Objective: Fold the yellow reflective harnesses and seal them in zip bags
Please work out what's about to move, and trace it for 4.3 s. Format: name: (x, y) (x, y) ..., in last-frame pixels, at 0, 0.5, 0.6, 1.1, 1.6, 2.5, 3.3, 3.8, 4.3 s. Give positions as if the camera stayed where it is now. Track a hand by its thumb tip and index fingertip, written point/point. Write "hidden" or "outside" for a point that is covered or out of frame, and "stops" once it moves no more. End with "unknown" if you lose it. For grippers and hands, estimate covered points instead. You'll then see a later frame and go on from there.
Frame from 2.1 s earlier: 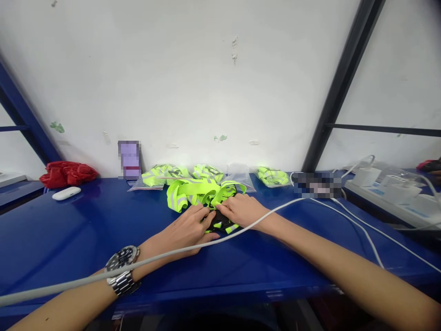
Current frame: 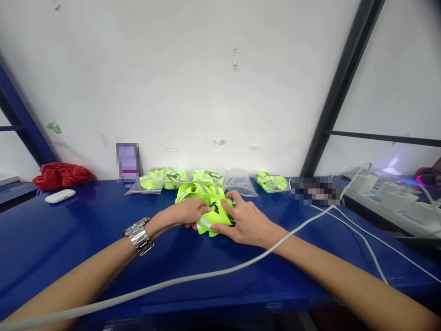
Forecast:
left hand: (210, 211)/(203, 219) (219, 223)/(208, 220) (224, 225)/(210, 217) (224, 228)/(220, 205) (220, 224)/(217, 209) (218, 231)/(218, 211) (217, 232)/(217, 216) stops
right hand: (214, 228)/(222, 209) (220, 212)/(226, 218) (222, 209)/(224, 218) (224, 207)/(220, 210) (239, 209)/(233, 213) (234, 198)/(235, 193) (220, 238)/(222, 193) (227, 235)/(221, 201) (231, 232)/(220, 196)

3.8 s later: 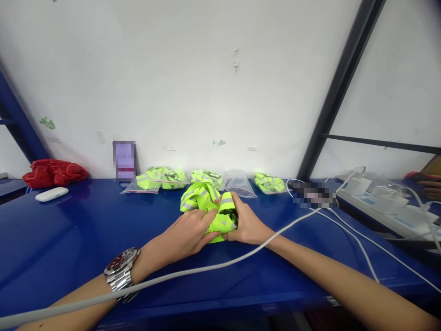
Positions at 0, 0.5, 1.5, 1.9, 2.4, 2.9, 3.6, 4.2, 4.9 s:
yellow reflective harness: (212, 208) (211, 207) (212, 209) (215, 212) (213, 209) (218, 217) (215, 218) (223, 210) (217, 217)
left hand: (218, 234)/(218, 216) (217, 234)/(216, 215) (215, 236)/(215, 215) (220, 239)/(218, 227) (220, 235)/(214, 223) (220, 210)/(215, 216) (211, 213)/(206, 209) (227, 223)/(224, 210) (221, 201)/(206, 213)
right hand: (226, 235)/(219, 201) (229, 232)/(219, 196) (231, 208)/(228, 198) (224, 209)/(217, 212) (223, 245)/(215, 221) (220, 221)/(236, 225) (216, 233)/(220, 216) (225, 227)/(224, 214) (221, 212)/(225, 208)

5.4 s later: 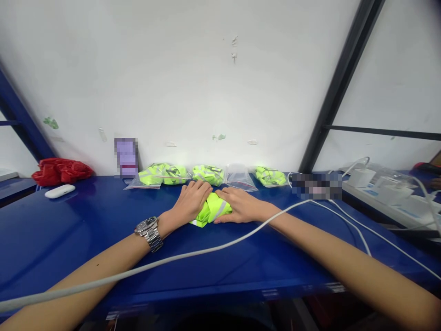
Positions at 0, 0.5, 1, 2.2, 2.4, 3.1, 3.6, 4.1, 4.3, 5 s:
yellow reflective harness: (211, 208) (216, 207) (215, 211) (226, 190) (224, 189) (218, 182) (229, 181) (259, 163) (260, 163) (243, 183)
clear zip bag: (238, 177) (238, 177) (238, 177) (238, 177) (238, 177) (238, 177) (238, 177) (238, 177) (241, 178) (206, 163)
left hand: (213, 190)/(210, 194) (217, 226)/(219, 191) (205, 222)/(213, 199) (228, 184)/(228, 177) (237, 181)/(231, 173) (222, 171)/(212, 163) (214, 167)/(230, 166) (235, 180)/(234, 174) (233, 178)/(236, 176) (221, 186)/(217, 189)
right hand: (216, 225)/(214, 197) (215, 221)/(213, 199) (222, 241)/(210, 191) (237, 185)/(233, 166) (237, 185)/(235, 165) unknown

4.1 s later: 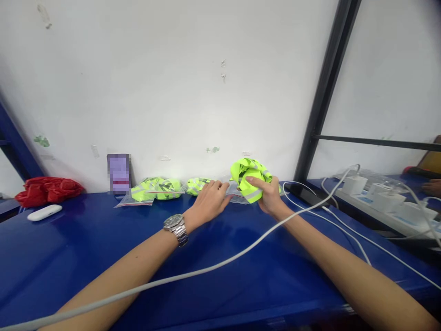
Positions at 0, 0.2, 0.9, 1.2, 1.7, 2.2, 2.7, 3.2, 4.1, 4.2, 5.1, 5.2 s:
yellow reflective harness: (250, 178) (251, 178) (235, 199) (233, 206) (235, 206) (232, 212) (233, 213) (227, 220) (222, 227) (221, 228) (219, 220) (221, 222)
clear zip bag: (234, 193) (234, 193) (194, 183) (190, 195) (182, 217) (178, 227) (176, 217) (175, 217) (172, 223) (172, 223) (175, 206) (177, 208)
left hand: (228, 195)/(227, 188) (226, 192)/(230, 190) (213, 204)/(210, 207) (197, 224)/(214, 186) (208, 229)/(218, 183) (209, 241)/(211, 183) (213, 230)/(218, 184) (211, 229)/(215, 189) (213, 229)/(224, 205) (211, 231)/(227, 207) (206, 225)/(217, 194) (208, 227)/(214, 198)
right hand: (247, 179)/(247, 175) (248, 179)/(248, 175) (233, 199)/(227, 191) (231, 208)/(229, 204) (234, 207)/(227, 200) (230, 212)/(223, 209) (230, 207)/(227, 209) (220, 217)/(221, 217) (214, 227)/(218, 226) (211, 227)/(220, 227) (215, 217)/(213, 215) (219, 224)/(214, 220)

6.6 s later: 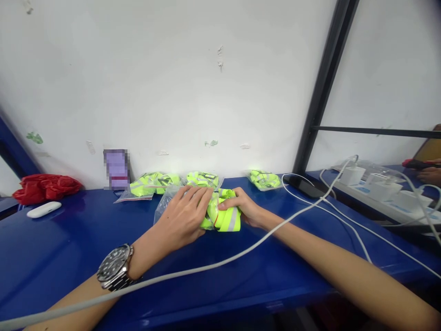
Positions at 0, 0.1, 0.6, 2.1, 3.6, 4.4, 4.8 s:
yellow reflective harness: (221, 210) (220, 211) (215, 214) (213, 211) (216, 194) (217, 191) (215, 197)
clear zip bag: (176, 203) (175, 205) (174, 210) (178, 207) (209, 186) (214, 190) (213, 194)
left hand: (203, 222)/(216, 193) (201, 221)/(213, 195) (208, 224)/(213, 198) (210, 225)/(212, 203) (200, 203)/(201, 211) (206, 203)/(204, 212) (202, 198)/(198, 206)
right hand: (217, 211)/(217, 206) (216, 209)/(215, 206) (220, 228)/(212, 215) (218, 221)/(209, 218) (217, 200)/(229, 190) (214, 198)/(229, 190) (214, 199)/(226, 192)

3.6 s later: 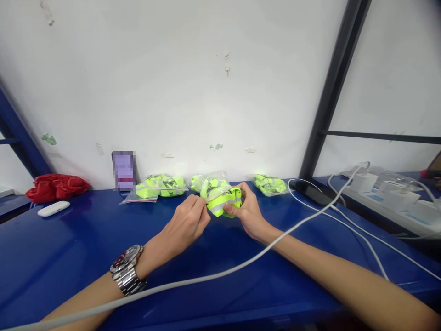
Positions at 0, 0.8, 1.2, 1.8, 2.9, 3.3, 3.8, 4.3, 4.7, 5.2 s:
yellow reflective harness: (222, 199) (223, 196) (221, 201) (221, 204) (215, 206) (218, 208) (220, 204) (221, 202) (219, 202) (219, 207)
clear zip bag: (214, 190) (220, 195) (219, 198) (220, 203) (214, 206) (217, 208) (219, 204) (220, 202) (219, 202) (218, 208)
left hand: (205, 207)/(206, 216) (211, 208)/(210, 217) (207, 202)/(203, 210) (215, 218)/(213, 226) (204, 207)/(199, 216) (201, 214)/(203, 222) (212, 212)/(212, 207) (211, 213)/(214, 213) (208, 216)/(213, 221) (225, 229)/(219, 232)
right hand: (223, 205)/(235, 195) (219, 203)/(234, 195) (219, 204)/(232, 197) (222, 211)/(230, 197) (217, 210)/(231, 205) (215, 207)/(235, 208) (223, 200)/(240, 208) (221, 204)/(224, 194) (223, 201)/(224, 189) (225, 205)/(228, 197)

